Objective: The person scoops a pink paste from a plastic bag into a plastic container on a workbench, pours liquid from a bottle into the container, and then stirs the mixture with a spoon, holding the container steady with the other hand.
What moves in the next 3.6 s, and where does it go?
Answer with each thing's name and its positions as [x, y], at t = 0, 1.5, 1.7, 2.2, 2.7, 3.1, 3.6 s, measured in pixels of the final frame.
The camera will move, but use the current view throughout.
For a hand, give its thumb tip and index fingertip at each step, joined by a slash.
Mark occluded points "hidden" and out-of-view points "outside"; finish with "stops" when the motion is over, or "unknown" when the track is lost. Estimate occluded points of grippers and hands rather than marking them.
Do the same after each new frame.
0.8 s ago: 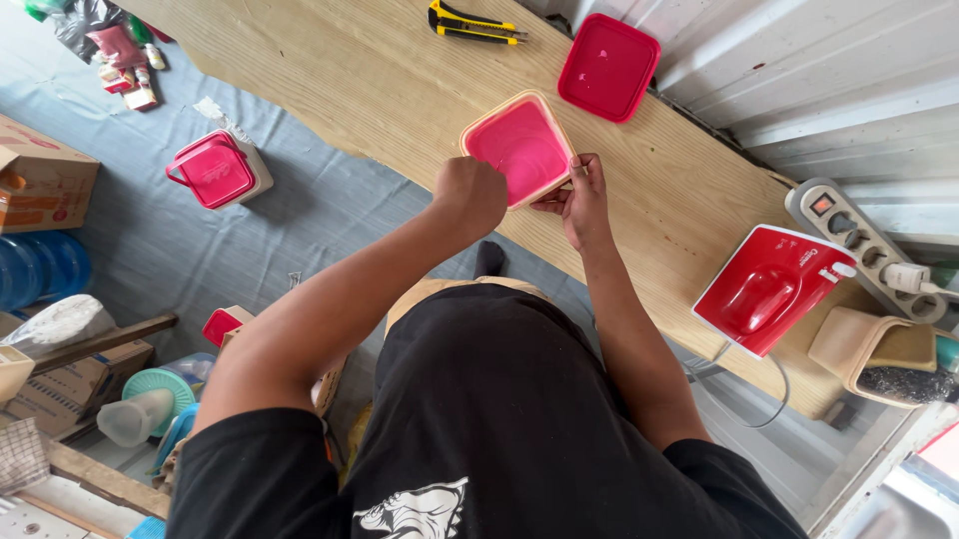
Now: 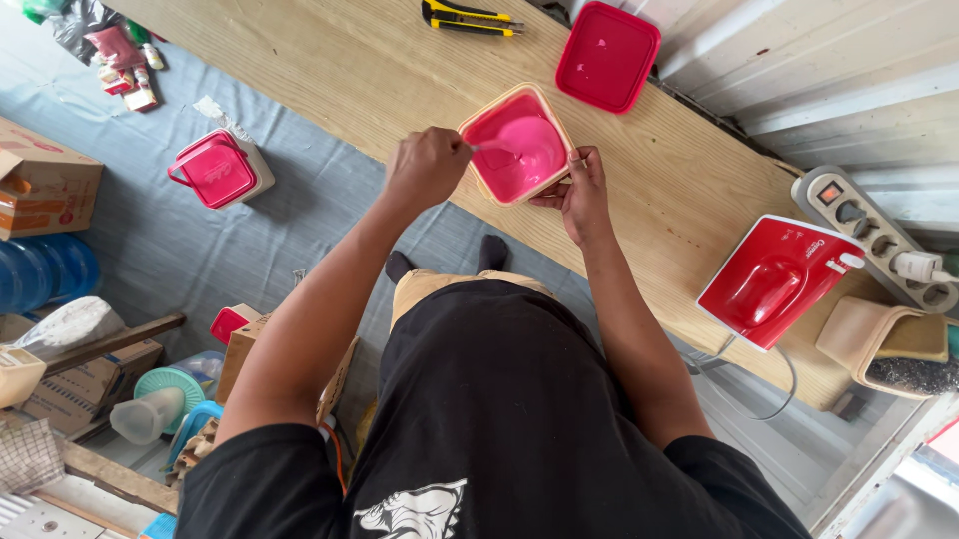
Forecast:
square cream plastic container of pink mixture: [517, 145] [518, 147] [519, 147] [526, 146] [527, 145] [533, 142] [592, 150]
spoon coated in pink paste: [502, 145] [540, 106] [540, 93] [516, 128] [505, 145] [534, 145] [572, 145]
left hand: [467, 154]/[456, 168] [462, 125]/[429, 156] [458, 119]/[425, 152] [495, 154]/[483, 158] [496, 144]/[482, 150] [507, 143]/[494, 151] [553, 167]/[541, 168]
right hand: [575, 151]/[568, 157] [578, 148]/[568, 155] [576, 149]/[567, 156] [575, 151]/[569, 157] [576, 149]/[568, 156] [583, 148]/[576, 155] [647, 174]/[637, 179]

